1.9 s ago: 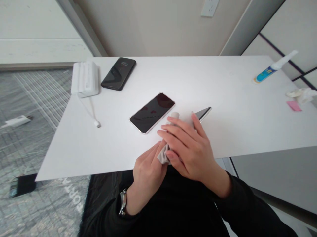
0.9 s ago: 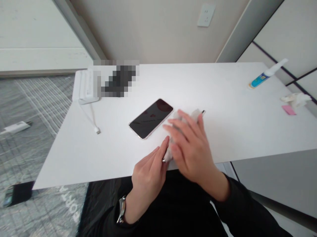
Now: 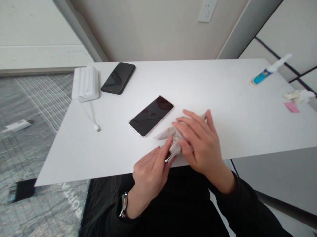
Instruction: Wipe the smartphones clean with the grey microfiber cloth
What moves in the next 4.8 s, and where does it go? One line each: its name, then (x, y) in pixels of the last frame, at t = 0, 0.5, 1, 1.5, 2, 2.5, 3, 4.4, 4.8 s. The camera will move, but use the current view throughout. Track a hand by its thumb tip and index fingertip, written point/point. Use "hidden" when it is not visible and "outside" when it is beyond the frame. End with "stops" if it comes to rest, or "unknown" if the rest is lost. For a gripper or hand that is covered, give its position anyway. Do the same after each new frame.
grey microfiber cloth: (178, 135) (191, 123) (185, 128) (176, 144) (190, 124) (188, 127) (175, 142) (178, 137) (173, 142)
left hand: (170, 157)/(172, 140) (171, 155)/(171, 141) (171, 156)/(173, 143) (171, 157)/(174, 146) (173, 156)/(174, 142) (172, 156)/(173, 144) (171, 157)/(173, 145) (171, 157)/(173, 146) (171, 157)/(174, 149)
right hand: (181, 140)/(173, 127) (188, 132)/(182, 118) (182, 138)/(175, 124) (176, 149)/(168, 133) (189, 132)/(181, 120) (182, 139)/(174, 124) (179, 146)/(169, 129) (175, 149)/(168, 131) (174, 150)/(166, 133)

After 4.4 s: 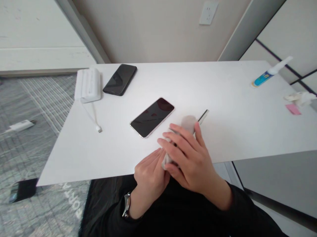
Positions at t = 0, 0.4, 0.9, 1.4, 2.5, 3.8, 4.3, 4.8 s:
grey microfiber cloth: (178, 138) (173, 143) (189, 130) (192, 126) (185, 137) (195, 132) (195, 132) (162, 156)
right hand: (176, 150)/(169, 132) (175, 151)/(167, 134) (187, 139)/(180, 125) (187, 140)/(180, 126) (175, 176)/(176, 129) (144, 203)/(141, 182) unknown

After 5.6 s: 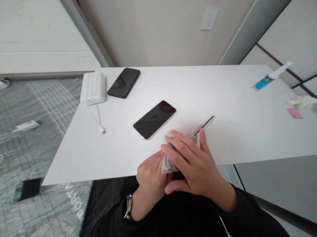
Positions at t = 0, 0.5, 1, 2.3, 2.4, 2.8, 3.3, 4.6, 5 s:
grey microfiber cloth: (176, 153) (190, 135) (187, 144) (189, 141) (179, 151) (187, 140) (195, 137) (197, 131) (188, 146)
left hand: (174, 159)/(175, 156) (175, 158)/(176, 150) (175, 159)/(176, 149) (175, 158)/(177, 151) (174, 159)/(176, 154) (175, 159)/(176, 153) (175, 158)/(177, 150) (176, 158)/(177, 149) (175, 159)/(176, 151)
right hand: (174, 178)/(171, 139) (183, 163)/(184, 125) (178, 169)/(179, 129) (180, 168)/(180, 129) (177, 176)/(175, 133) (182, 165)/(181, 126) (183, 159)/(183, 126) (186, 156)/(185, 122) (181, 165)/(178, 128)

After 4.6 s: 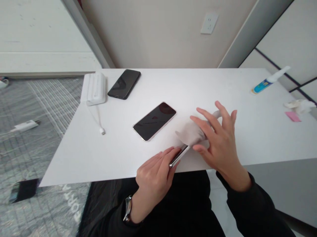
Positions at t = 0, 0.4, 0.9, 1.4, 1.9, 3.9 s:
grey microfiber cloth: (197, 132) (188, 147) (180, 146) (193, 133) (176, 154) (201, 170)
left hand: (175, 159)/(177, 150) (175, 161)/(176, 153) (175, 160)/(175, 158) (176, 159)/(176, 151) (174, 161)/(172, 165) unknown
right hand: (186, 157)/(185, 123) (181, 166)/(178, 129) (179, 169)/(176, 131) (180, 159)/(181, 126) (174, 178)/(173, 137) unknown

